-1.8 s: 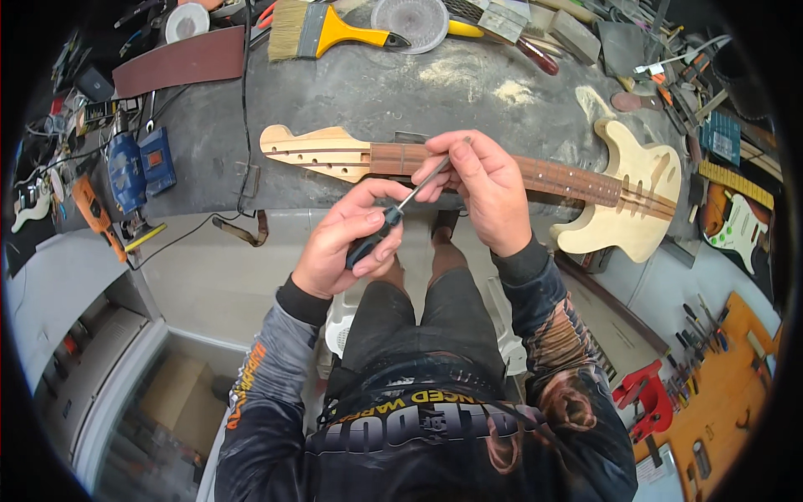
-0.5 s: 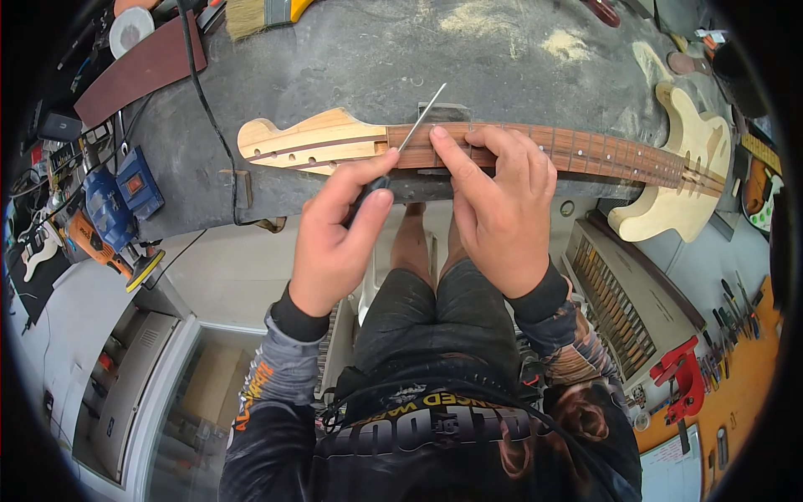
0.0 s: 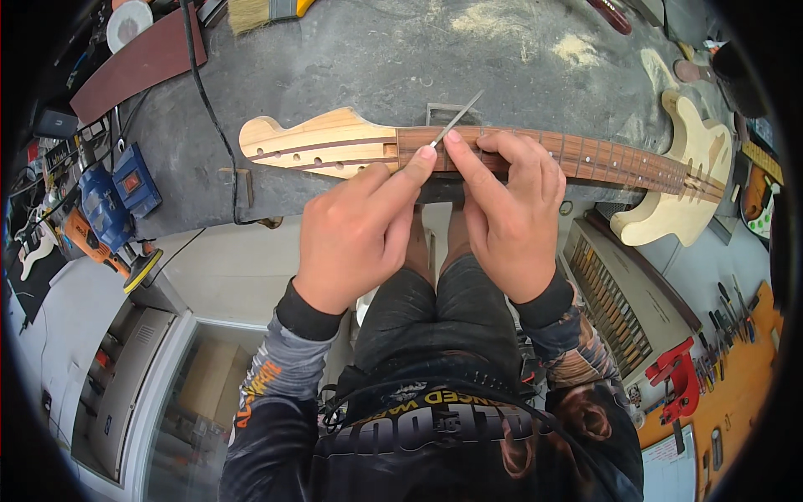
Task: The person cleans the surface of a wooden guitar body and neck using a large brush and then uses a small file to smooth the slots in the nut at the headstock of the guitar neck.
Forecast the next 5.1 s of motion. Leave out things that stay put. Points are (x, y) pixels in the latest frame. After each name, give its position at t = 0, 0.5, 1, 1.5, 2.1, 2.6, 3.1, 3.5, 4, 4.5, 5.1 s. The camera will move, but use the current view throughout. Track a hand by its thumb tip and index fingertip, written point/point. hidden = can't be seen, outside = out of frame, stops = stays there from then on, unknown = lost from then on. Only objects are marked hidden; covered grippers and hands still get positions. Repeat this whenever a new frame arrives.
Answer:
small metal file with dark handle: (435, 143) (434, 158) (488, 185) (504, 182) (468, 141) (479, 156) (491, 187) (486, 184) (502, 190) (483, 156) (492, 164)
left hand: (405, 195)/(417, 153) (409, 209)/(416, 162) (473, 250)/(476, 191) (423, 156)/(431, 124) (413, 149)/(416, 119) (405, 147)/(411, 113) (419, 135)/(424, 116) (413, 130)/(408, 125) (410, 119)/(411, 100) (387, 119)/(389, 92) (384, 117)/(390, 87)
right hand: (480, 194)/(450, 140) (484, 194)/(457, 140) (474, 219)/(463, 206) (516, 215)/(504, 176) (503, 197)/(486, 155) (507, 205)/(493, 160) (511, 218)/(493, 188) (505, 224)/(502, 184) (512, 222)/(500, 184) (503, 202)/(491, 159) (514, 206)/(499, 166)

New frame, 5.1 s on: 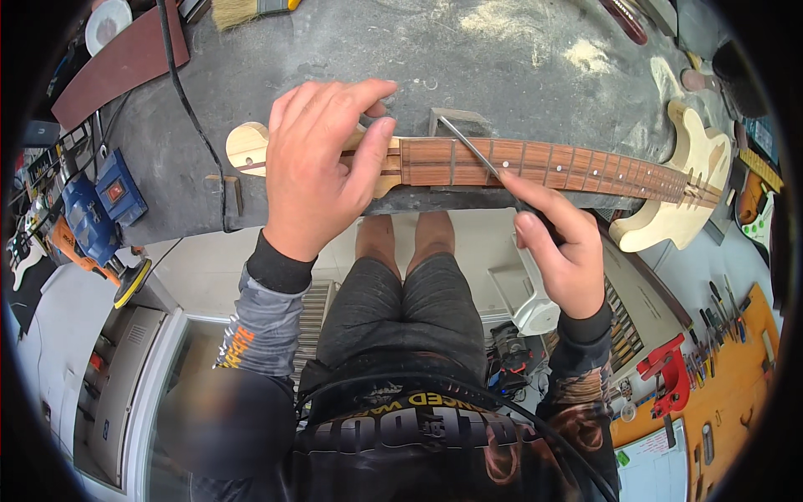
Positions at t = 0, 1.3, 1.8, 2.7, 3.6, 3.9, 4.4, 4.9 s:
small metal file with dark handle: (498, 174) (512, 193) (456, 149) (528, 182) (511, 163) (533, 197) stops
left hand: (385, 123)/(393, 90) (421, 157)/(441, 134) (388, 144)/(406, 104) (453, 157)/(478, 123) (445, 145)/(455, 113) (442, 140)/(450, 110) stops
right hand: (519, 218)/(506, 177) (523, 232)/(514, 190) (498, 204)/(474, 155) (540, 224)/(534, 179) (535, 220)/(527, 174) (541, 232)/(532, 191) stops

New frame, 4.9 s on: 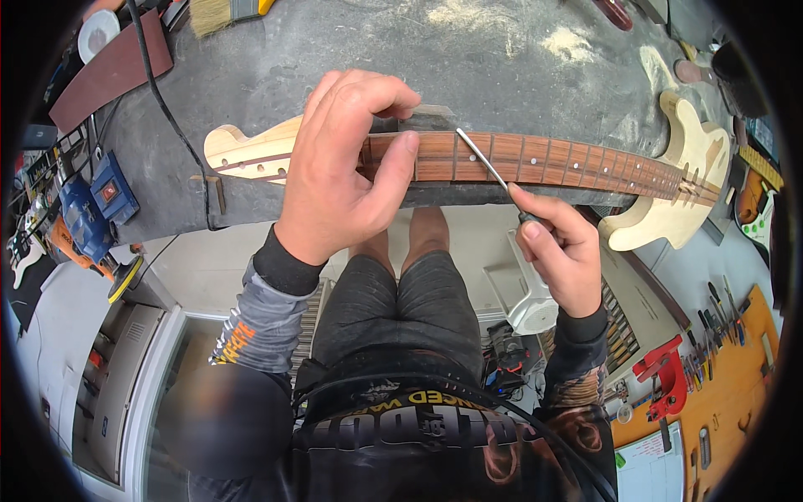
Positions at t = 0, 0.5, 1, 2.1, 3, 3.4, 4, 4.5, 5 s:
small metal file with dark handle: (509, 192) (509, 188) (517, 169) (472, 186) (503, 188) (468, 171) (387, 187) (406, 199) (404, 185)
left hand: (400, 134)/(407, 101) (400, 135)/(408, 101) (423, 151)/(452, 130) (379, 131)/(367, 80) (391, 124)/(391, 76) (377, 204)/(385, 183) (386, 222)/(380, 175) (394, 240)/(399, 197) (385, 232)/(400, 191)
right hand: (516, 229)/(509, 181) (517, 226)/(505, 181) (525, 219)/(521, 173) (502, 229)/(482, 181) (510, 228)/(503, 179) (475, 232)/(470, 175) (483, 176)/(460, 130) (485, 185)/(452, 143) (486, 184)/(452, 145)

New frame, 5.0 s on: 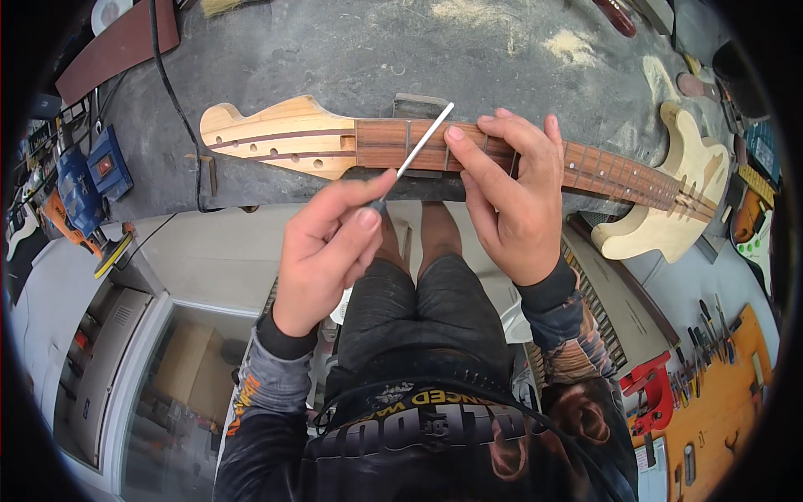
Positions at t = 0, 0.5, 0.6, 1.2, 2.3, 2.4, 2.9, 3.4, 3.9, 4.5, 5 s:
small metal file with dark handle: (398, 174) (413, 175) (407, 193) (409, 187) (388, 174) (392, 175) (436, 142) (412, 166) (432, 193) (426, 197) (429, 181)
left hand: (375, 220)/(393, 181) (396, 222)/(407, 173) (388, 235)/(402, 195) (399, 236)/(404, 185) (364, 210)/(381, 158) (370, 215)/(389, 169) (390, 199)/(408, 153) (384, 214)/(396, 163) (410, 242)/(424, 204) (401, 248)/(415, 205) (409, 227)/(418, 181)
right hand: (482, 181)/(448, 136) (482, 181)/(450, 136) (478, 178)/(448, 137) (478, 178)/(447, 136) (482, 163)/(461, 122) (484, 166)/(465, 126) (473, 178)/(452, 135) (474, 180)/(451, 135) (482, 179)/(482, 138) stops

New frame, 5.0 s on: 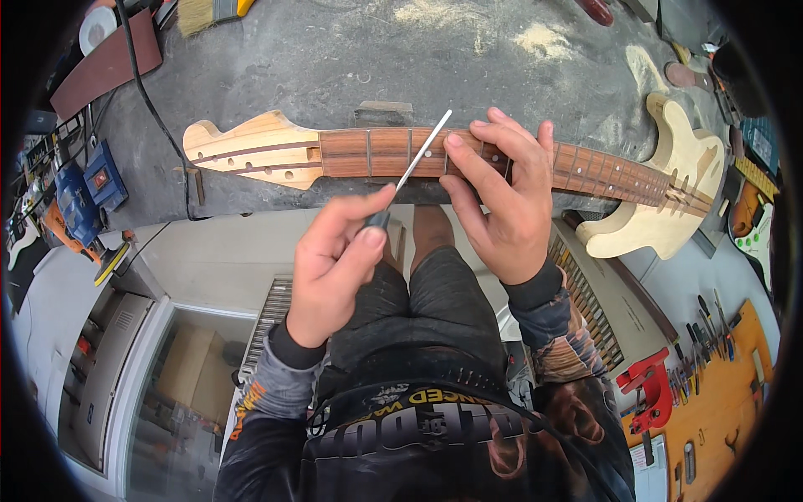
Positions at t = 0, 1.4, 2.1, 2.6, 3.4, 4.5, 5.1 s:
small metal file with dark handle: (398, 187) (420, 158) (486, 183) (488, 174) (473, 159) (479, 167) (489, 171)
left hand: (379, 233)/(388, 187) (423, 208)/(422, 167) (392, 120)/(395, 111) (389, 104)/(401, 85) (397, 104)/(406, 70) (382, 100)/(389, 50) (376, 101)/(378, 43)
right hand: (454, 183)/(447, 142) (478, 218)/(485, 158) (503, 226)/(492, 182) (510, 225)/(498, 178) (499, 212)/(485, 163) (501, 224)/(486, 170) (512, 219)/(499, 170)

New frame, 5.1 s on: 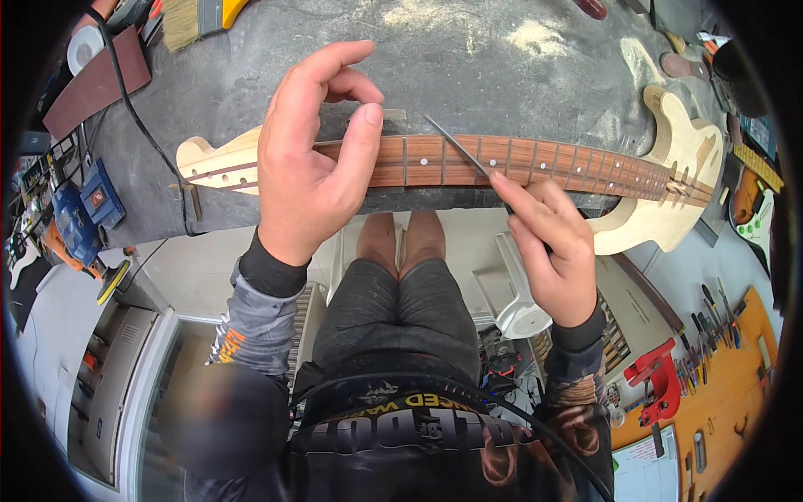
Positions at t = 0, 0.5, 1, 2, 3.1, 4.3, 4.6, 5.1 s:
small metal file with dark handle: (487, 174) (498, 191) (494, 191) (428, 164) (400, 207) (429, 210) (455, 157) (460, 150)
left hand: (368, 109)/(367, 49) (363, 106)/(346, 38) (361, 105)/(341, 37) (319, 194)/(318, 166) (389, 250)/(392, 205) (416, 251)/(420, 213) (429, 205)/(441, 167) (430, 208)/(450, 163)
right hand: (513, 221)/(497, 173) (516, 236)/(505, 188) (513, 237)/(504, 191) (466, 222)/(437, 173) (464, 190)/(448, 151) (489, 190)/(476, 150) stops

